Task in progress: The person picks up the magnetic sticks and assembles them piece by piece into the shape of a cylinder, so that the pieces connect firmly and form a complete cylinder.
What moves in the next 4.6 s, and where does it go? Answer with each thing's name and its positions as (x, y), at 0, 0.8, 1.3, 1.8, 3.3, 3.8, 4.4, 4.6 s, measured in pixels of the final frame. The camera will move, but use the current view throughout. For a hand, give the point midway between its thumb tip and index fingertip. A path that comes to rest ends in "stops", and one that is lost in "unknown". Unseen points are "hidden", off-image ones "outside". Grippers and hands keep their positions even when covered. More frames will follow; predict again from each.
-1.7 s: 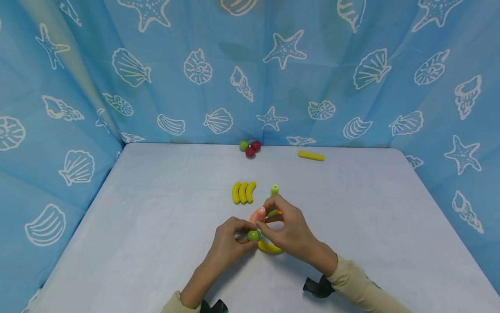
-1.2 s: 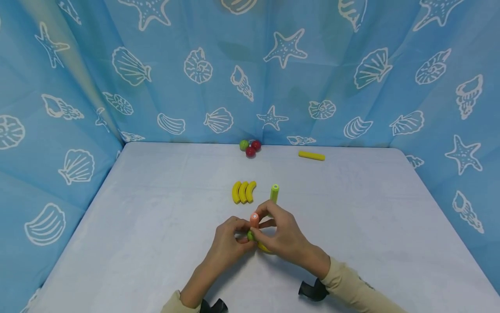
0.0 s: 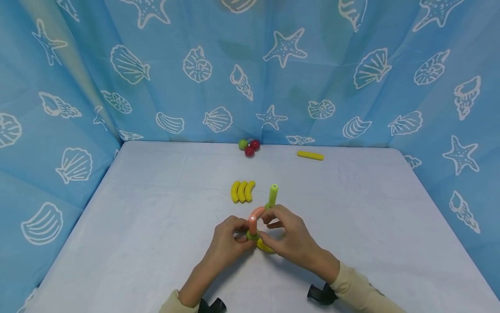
right hand: (263, 224) (288, 210) (295, 197) (301, 183) (306, 154) stops

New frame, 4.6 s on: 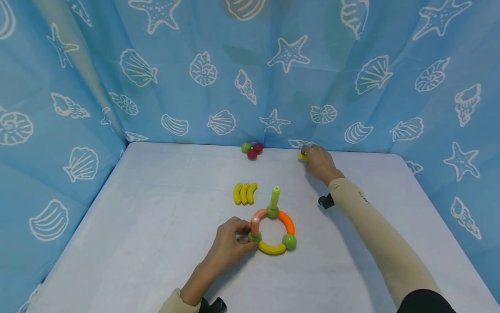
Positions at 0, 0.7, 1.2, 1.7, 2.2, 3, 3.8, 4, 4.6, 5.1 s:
yellow straight magnetic stick: (306, 158) (305, 157) (305, 164) (307, 172) (309, 180) (308, 199) (302, 215) (300, 217) (294, 226) (294, 229)
right hand: (307, 158) (306, 158) (305, 164) (306, 171) (309, 179) (309, 199) (304, 214) (302, 216) (297, 224) (295, 230)

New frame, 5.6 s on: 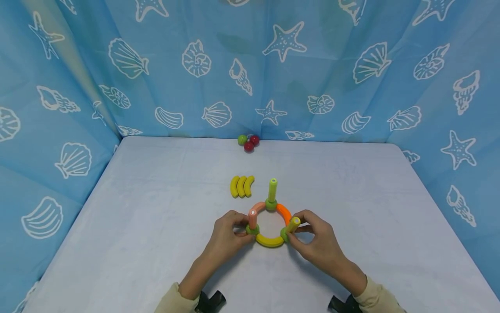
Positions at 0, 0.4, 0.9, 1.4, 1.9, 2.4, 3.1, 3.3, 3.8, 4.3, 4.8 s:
left hand: (258, 227) (258, 226) (258, 226) (258, 226) (258, 224) (240, 216) (221, 180) (222, 172) (233, 159) (241, 153) (246, 150)

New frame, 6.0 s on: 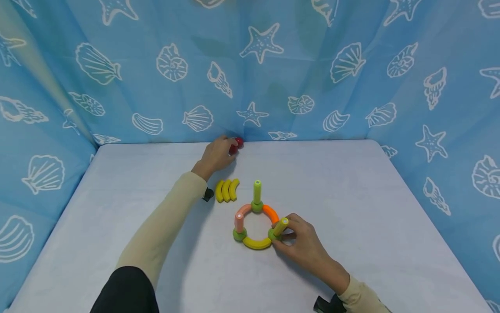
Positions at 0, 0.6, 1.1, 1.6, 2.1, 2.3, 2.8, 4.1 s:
red magnetic ball: (233, 150) (234, 151) (222, 152) (212, 153) (204, 157) (202, 161) (201, 171) (208, 200)
left hand: (241, 152) (241, 153) (231, 154) (221, 155) (214, 159) (212, 163) (210, 172) (219, 201)

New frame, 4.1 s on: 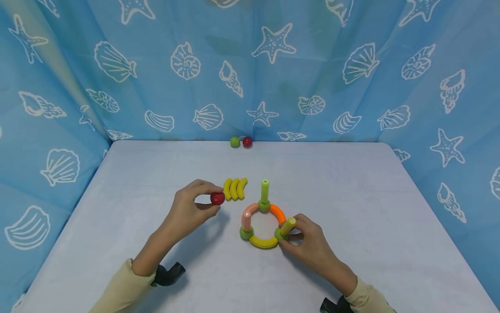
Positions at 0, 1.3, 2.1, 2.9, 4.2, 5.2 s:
red magnetic ball: (217, 197) (259, 177) stops
left hand: (227, 199) (265, 178) (267, 179) (256, 176) (225, 169) (224, 152)

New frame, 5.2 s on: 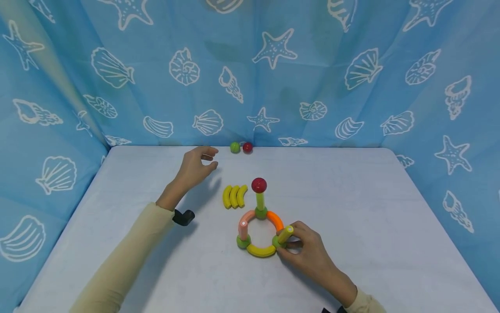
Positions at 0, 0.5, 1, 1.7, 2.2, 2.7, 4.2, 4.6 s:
green magnetic ball: (235, 148) (235, 148) (235, 148) (235, 149) (236, 149) (236, 150) (217, 162) (210, 162)
left hand: (224, 158) (231, 153) (236, 151) (242, 149) (244, 151) (243, 152) (225, 163) (220, 163)

